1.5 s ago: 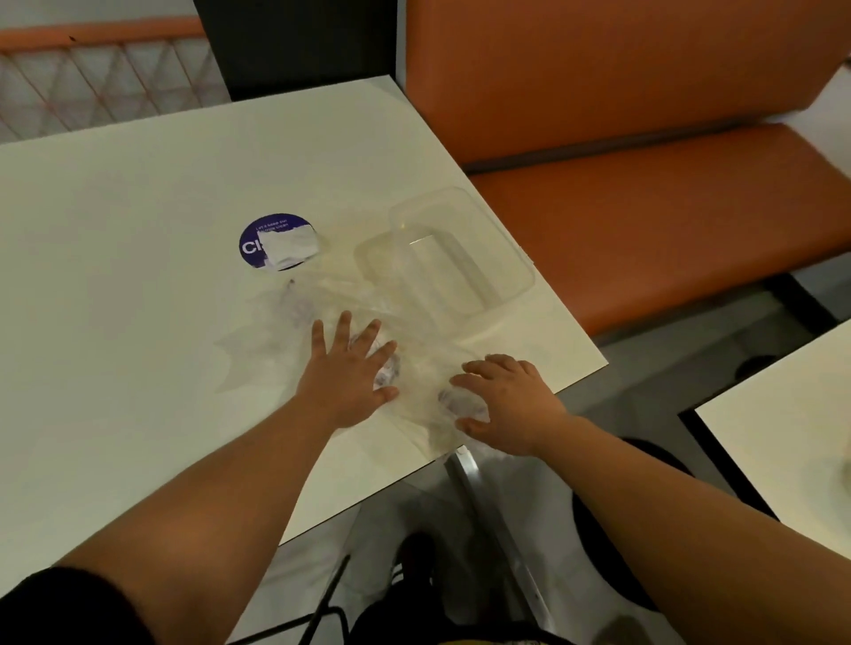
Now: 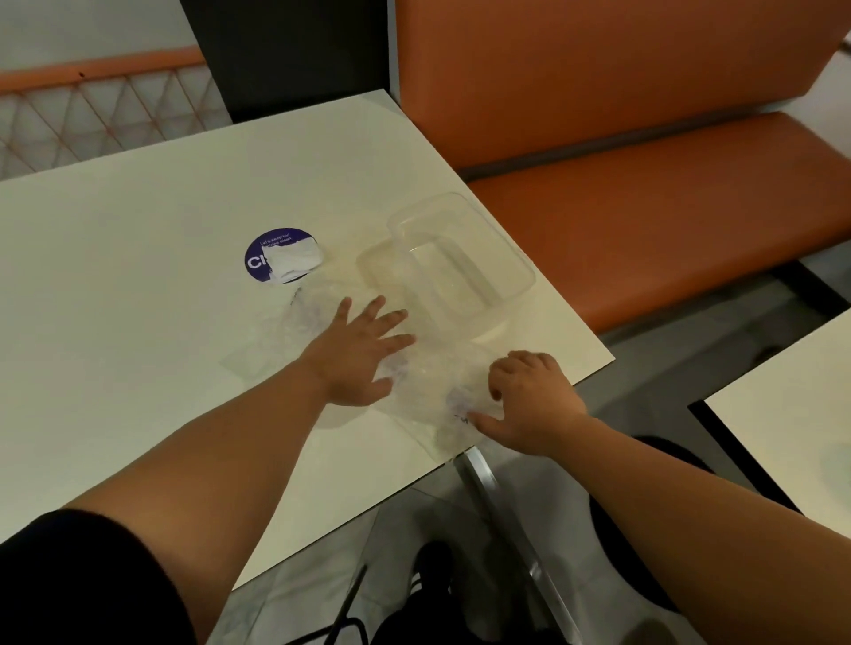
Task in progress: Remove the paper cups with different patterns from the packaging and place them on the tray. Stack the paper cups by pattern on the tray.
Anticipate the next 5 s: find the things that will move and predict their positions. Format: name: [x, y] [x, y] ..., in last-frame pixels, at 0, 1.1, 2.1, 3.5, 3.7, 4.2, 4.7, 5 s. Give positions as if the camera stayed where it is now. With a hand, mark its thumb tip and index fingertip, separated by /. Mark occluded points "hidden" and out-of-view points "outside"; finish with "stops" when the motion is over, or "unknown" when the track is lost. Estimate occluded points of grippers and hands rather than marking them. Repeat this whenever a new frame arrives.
clear plastic bag: [386, 366] [388, 374] [509, 394] hidden hidden hidden hidden hidden
left hand: [395, 376]/[415, 331] [390, 364]/[384, 321] [668, 295]/[628, 303] unknown
right hand: [466, 412]/[490, 394] [420, 421]/[413, 365] [654, 345]/[663, 310] outside outside outside outside outside

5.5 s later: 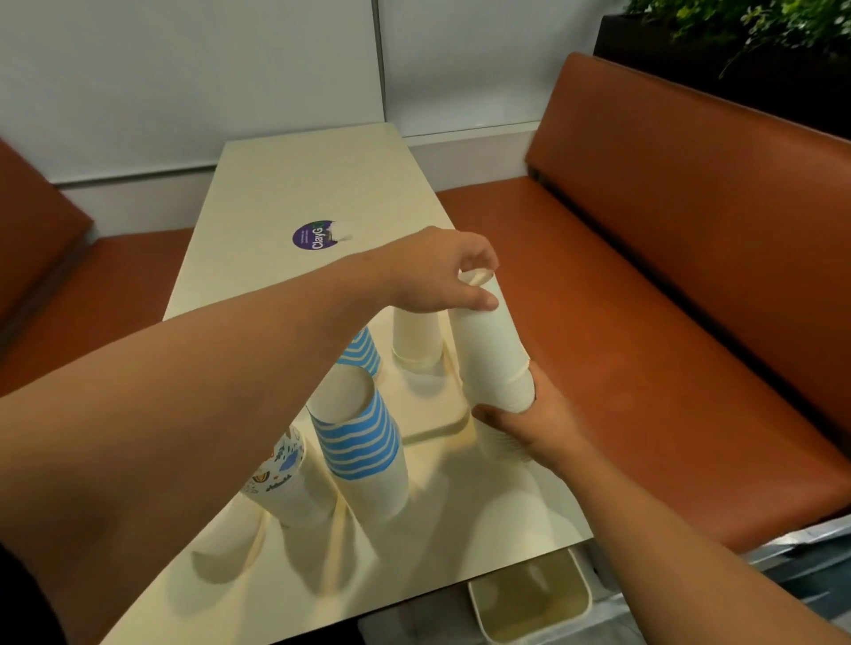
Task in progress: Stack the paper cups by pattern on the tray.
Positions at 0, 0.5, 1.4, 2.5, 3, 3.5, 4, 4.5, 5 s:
stack of white paper cups: [500, 396] [495, 377] [495, 397] [495, 365] [474, 317] [500, 328] [483, 294] [462, 304] [490, 330]
white paper cup: [488, 328] [412, 248] [417, 331] hidden hidden hidden hidden hidden hidden
white paper cup: hidden [489, 340] [483, 326] [414, 323] [414, 323] [414, 323] hidden hidden hidden
white paper cup: hidden hidden hidden [489, 306] [464, 239] [400, 213] [407, 297] stops
white paper cup: hidden hidden hidden hidden hidden [489, 281] [476, 235] [432, 200] [406, 238]
left hand: [496, 298]/[499, 267] [422, 214]/[418, 181] [492, 290]/[492, 263] [504, 298]/[483, 246] [479, 239]/[468, 223] [427, 223]/[396, 192] [457, 199]/[423, 182] [466, 193]/[432, 191] [437, 239]/[393, 203]
right hand: [473, 413]/[497, 356] [468, 411]/[495, 357] [469, 413]/[494, 362] [458, 372]/[490, 335] [442, 313]/[476, 286] [471, 339]/[498, 322] [461, 316]/[469, 300] [429, 300]/[459, 271] [465, 341]/[492, 329]

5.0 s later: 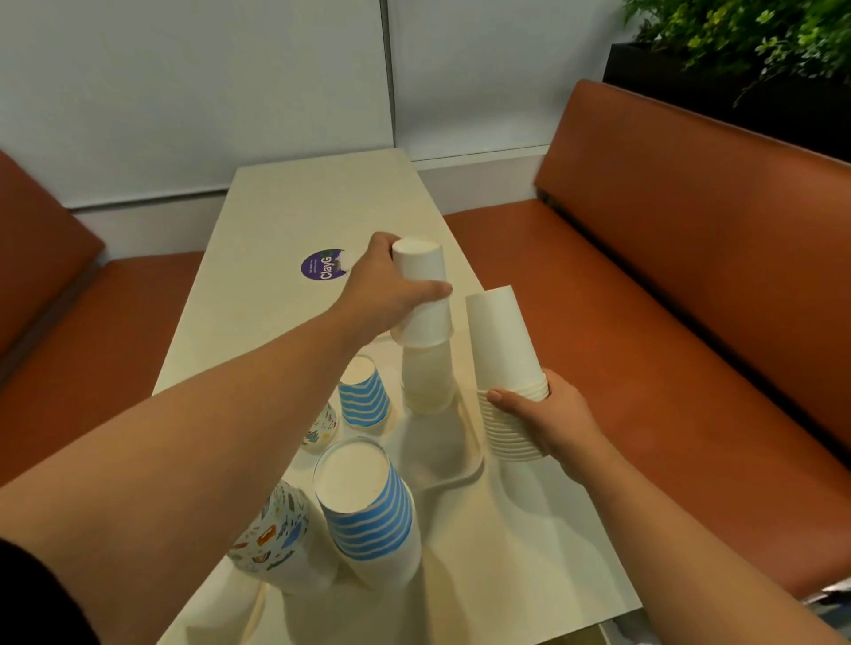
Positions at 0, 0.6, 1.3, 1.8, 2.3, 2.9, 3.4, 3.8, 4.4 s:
stack of white paper cups: [507, 375] [479, 345] [501, 372] [499, 342] [473, 347] [503, 355] [493, 327] [477, 335] [506, 344]
white paper cup: [422, 293] [426, 361] [426, 361] hidden hidden hidden hidden hidden hidden
white paper cup: [501, 338] [481, 276] [423, 231] [426, 358] [426, 358] [426, 358] hidden hidden hidden
white paper cup: hidden hidden [499, 338] [498, 308] [467, 288] [404, 227] [423, 359] stops
white paper cup: hidden hidden hidden hidden hidden [499, 326] [491, 290] [472, 269] [415, 200]
left hand: [452, 285]/[406, 246] [498, 309]/[470, 273] [448, 256]/[406, 214] [463, 241]/[417, 218] [492, 276]/[462, 261] [437, 221]/[389, 200] [463, 247]/[407, 213] [500, 269]/[474, 256] [449, 201]/[399, 185]
right hand: [482, 395]/[509, 376] [468, 356]/[457, 335] [480, 394]/[504, 372] [481, 372]/[493, 348] [445, 362]/[461, 328] [478, 375]/[512, 358] [480, 352]/[486, 327] [445, 351]/[459, 322] [485, 373]/[500, 359]

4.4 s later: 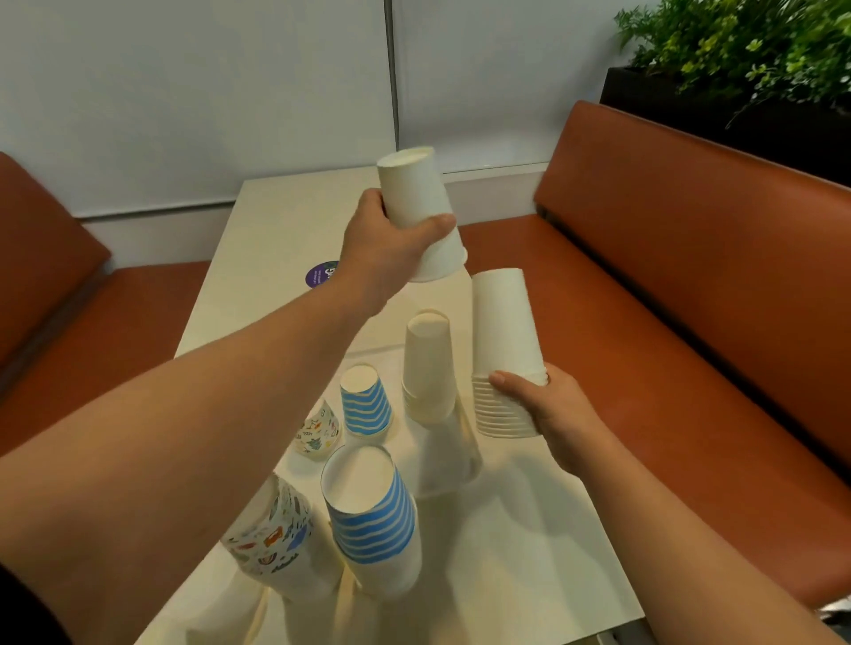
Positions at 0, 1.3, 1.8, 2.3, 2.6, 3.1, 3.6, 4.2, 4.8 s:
stack of white paper cups: [507, 354] [471, 345] [504, 358] [477, 345] [475, 365] [500, 354] [481, 331] [498, 330] [511, 306]
white paper cup: [422, 215] [424, 366] [424, 366] hidden hidden hidden hidden hidden hidden
white paper cup: [505, 323] [447, 263] [421, 246] [418, 359] [418, 359] hidden hidden hidden hidden
white paper cup: hidden hidden [501, 332] [472, 299] [444, 257] [425, 330] [421, 354] [421, 354] hidden
white paper cup: hidden hidden hidden hidden hidden [499, 330] [455, 285] [448, 247] [419, 298]
left hand: [452, 217]/[405, 200] [482, 253]/[434, 245] [460, 245]/[400, 214] [489, 252]/[438, 237] [455, 208]/[422, 213] [459, 283]/[408, 239] [460, 242]/[420, 231] [453, 205]/[410, 192] [455, 262]/[397, 204]
right hand: [486, 381]/[501, 369] [439, 365]/[463, 333] [483, 388]/[508, 373] [468, 367]/[471, 338] [464, 391]/[473, 353] [494, 391]/[491, 362] [474, 354]/[490, 320] [486, 348]/[511, 316] [514, 339]/[539, 322]

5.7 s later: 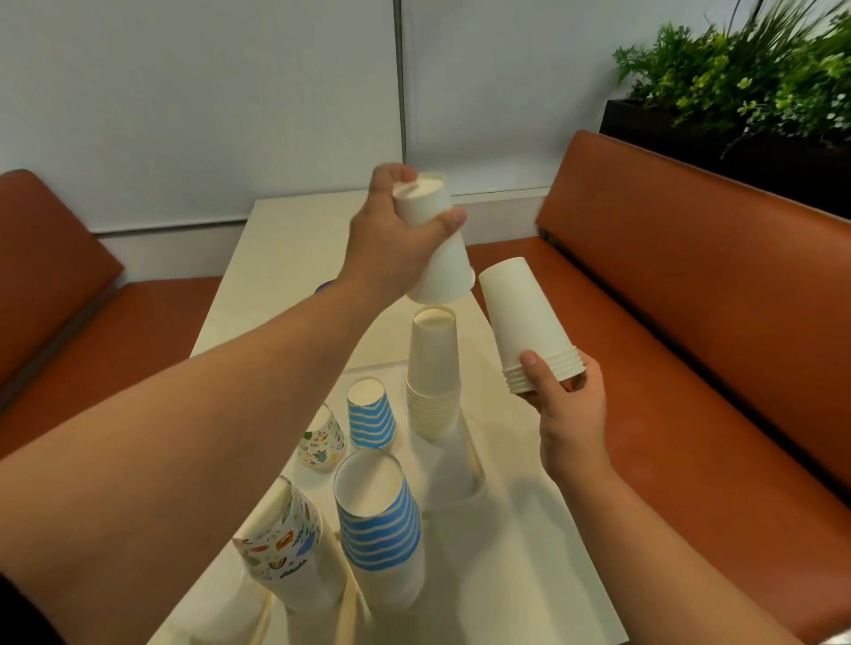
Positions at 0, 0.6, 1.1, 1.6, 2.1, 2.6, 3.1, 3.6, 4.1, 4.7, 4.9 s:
stack of white paper cups: [529, 326] [500, 330] [506, 346] [509, 345] [511, 349] [533, 323] [513, 330] [520, 314] [484, 324] [488, 317] [492, 312]
white paper cup: [433, 239] [435, 360] [435, 360] [435, 360] [435, 360] [435, 360] hidden hidden hidden hidden hidden
white paper cup: [524, 311] [488, 294] [466, 275] [485, 296] [465, 285] [436, 292] [435, 343] hidden hidden hidden hidden
white paper cup: hidden hidden hidden hidden hidden [529, 312] [462, 244] [434, 327] [438, 360] stops
white paper cup: hidden hidden hidden hidden hidden hidden hidden [517, 307] [465, 291] [474, 275] [479, 272]
left hand: [460, 207]/[415, 177] [483, 244]/[427, 226] [454, 230]/[435, 228] [477, 251]/[457, 252] [447, 242]/[429, 248] [457, 269]/[432, 247] [456, 210]/[418, 196] [454, 275]/[403, 222] [471, 246]/[424, 231] [483, 236]/[448, 242] [485, 227]/[450, 241]
right hand: [522, 352]/[556, 341] [496, 343]/[520, 319] [490, 354]/[519, 325] [499, 348]/[526, 324] [507, 370]/[530, 337] [532, 355]/[550, 349] [516, 338]/[530, 323] [532, 341]/[547, 334] [514, 337]/[498, 336] [512, 325]/[501, 328] [513, 320]/[503, 323]

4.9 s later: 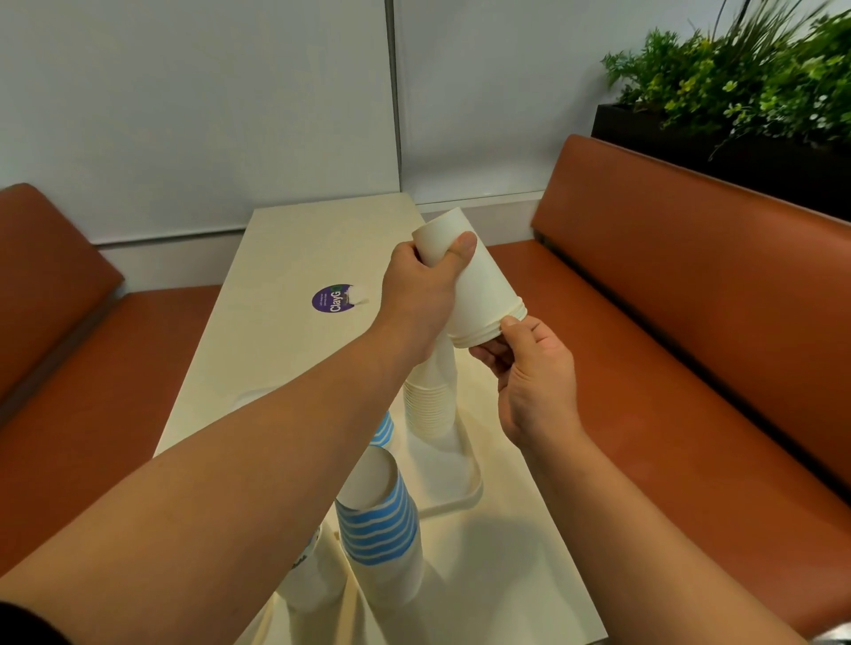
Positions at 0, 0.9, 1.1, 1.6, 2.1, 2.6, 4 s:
stack of white paper cups: [481, 313] [518, 310] [500, 295] [499, 307] [499, 309] [435, 289] [430, 343]
white paper cup: [468, 274] [428, 308] [428, 339] [428, 339] hidden hidden hidden
white paper cup: hidden [517, 306] [498, 286] [425, 209] [427, 327] [421, 357] hidden
left hand: [473, 231]/[441, 245] [456, 284]/[399, 245] [461, 232]/[409, 211] [444, 180]/[396, 167] [453, 276]/[400, 243] [446, 250]/[426, 217] [426, 510]/[411, 421]
right hand: [502, 320]/[493, 323] [534, 350]/[535, 349] [520, 333]/[521, 330] [522, 340]/[515, 342] [526, 344]/[517, 342] [479, 318]/[467, 317] [445, 460]/[458, 409]

